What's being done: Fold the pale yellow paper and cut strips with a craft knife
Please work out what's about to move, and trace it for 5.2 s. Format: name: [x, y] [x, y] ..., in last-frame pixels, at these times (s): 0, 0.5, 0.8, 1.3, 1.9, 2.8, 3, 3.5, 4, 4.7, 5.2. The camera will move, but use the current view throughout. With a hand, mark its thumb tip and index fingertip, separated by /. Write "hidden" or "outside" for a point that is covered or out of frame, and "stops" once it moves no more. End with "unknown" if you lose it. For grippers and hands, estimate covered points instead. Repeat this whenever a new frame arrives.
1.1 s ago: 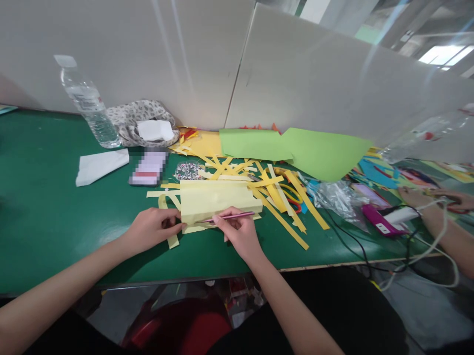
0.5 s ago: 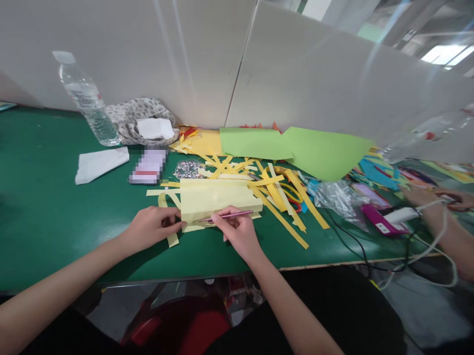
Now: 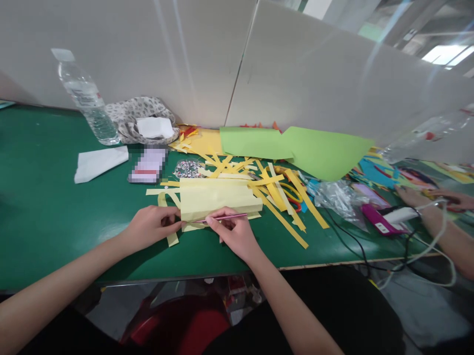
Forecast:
pink craft knife: [224, 218] [227, 217] [231, 215] [246, 210] [278, 207] [257, 210] [237, 214] [234, 216] [283, 210] [273, 208] [252, 209]
right hand: [209, 219]/[210, 223] [211, 217]/[213, 222] [215, 215]/[218, 220] [234, 209]/[239, 215] [264, 205]/[268, 210] [246, 209]/[248, 213] [222, 216]/[224, 219] [219, 219]/[219, 220] [267, 211]/[268, 211] [259, 207]/[260, 209] [239, 211]/[242, 214]

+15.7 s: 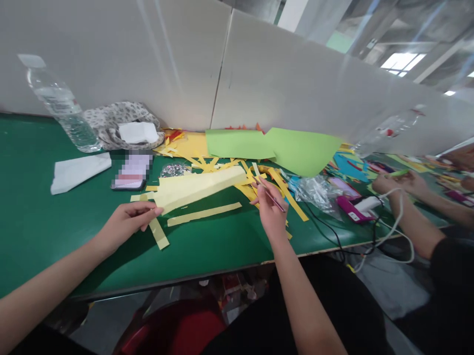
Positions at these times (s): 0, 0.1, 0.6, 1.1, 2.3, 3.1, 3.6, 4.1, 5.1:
pale yellow folded paper sheet: [200, 187] [195, 179] [185, 183] [191, 193] [268, 183] [213, 195] [204, 199] [198, 196] [194, 195]
pink craft knife: [270, 195] [261, 200] [241, 197] [237, 201] [277, 222] [206, 220] [197, 228] [262, 207] [254, 197]
pale yellow paper strip: [205, 214] [206, 213] hidden hidden [173, 195] stops
left hand: [162, 210]/[159, 215] [156, 205]/[154, 209] [159, 211]/[157, 217] [168, 219]/[155, 233] [160, 205]/[169, 203] [161, 211]/[166, 193] [164, 215]/[165, 207] [164, 217]/[161, 212] [153, 212]/[150, 209]
right hand: [259, 189]/[256, 180] [251, 191]/[244, 181] [232, 195]/[230, 186] [223, 204]/[223, 191] [258, 194]/[266, 188] [189, 228]/[198, 208] [184, 237]/[182, 217] [252, 193]/[249, 182] [235, 194]/[249, 193]

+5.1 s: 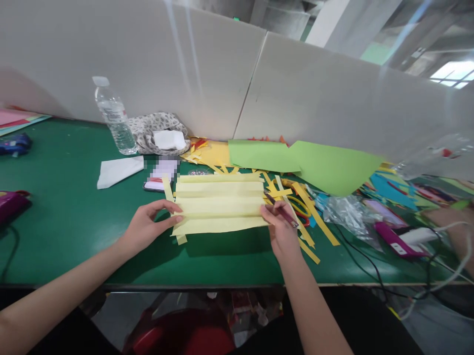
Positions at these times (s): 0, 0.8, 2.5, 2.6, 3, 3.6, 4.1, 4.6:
pale yellow folded paper sheet: [220, 204] [221, 209] [213, 227] [213, 227] [214, 223] [204, 217] [219, 199] [213, 254]
pink craft knife: [281, 213] [282, 216] [264, 207] [263, 204] [266, 224] [274, 223] [291, 221] [276, 218]
left hand: [182, 216]/[179, 212] [178, 209]/[174, 194] [177, 227]/[176, 215] unknown
right hand: [261, 207]/[276, 208] [255, 216]/[273, 212] [256, 215]/[260, 210] [252, 222]/[261, 211] [243, 224]/[257, 214] [247, 224]/[259, 219] [262, 215]/[278, 212] [264, 215]/[267, 213]

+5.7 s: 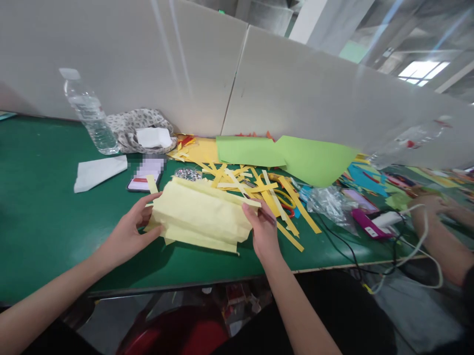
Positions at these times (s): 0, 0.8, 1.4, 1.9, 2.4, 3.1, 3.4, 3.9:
pink craft knife: [265, 213] [262, 211] [261, 214] [248, 215] [230, 218] [233, 225] [223, 222] [237, 238]
left hand: [165, 223]/[162, 196] [159, 218]/[157, 219] [163, 221]/[170, 205] [165, 225]/[161, 226] [169, 232]/[172, 233] [171, 226]/[158, 226] [169, 231]/[153, 233] [171, 228]/[154, 231]
right hand: [245, 206]/[249, 204] [240, 213]/[252, 209] [242, 214]/[252, 207] [227, 223]/[239, 219] [227, 228]/[219, 231] [226, 232]/[214, 237] [212, 234]/[211, 230] [244, 217]/[223, 213]

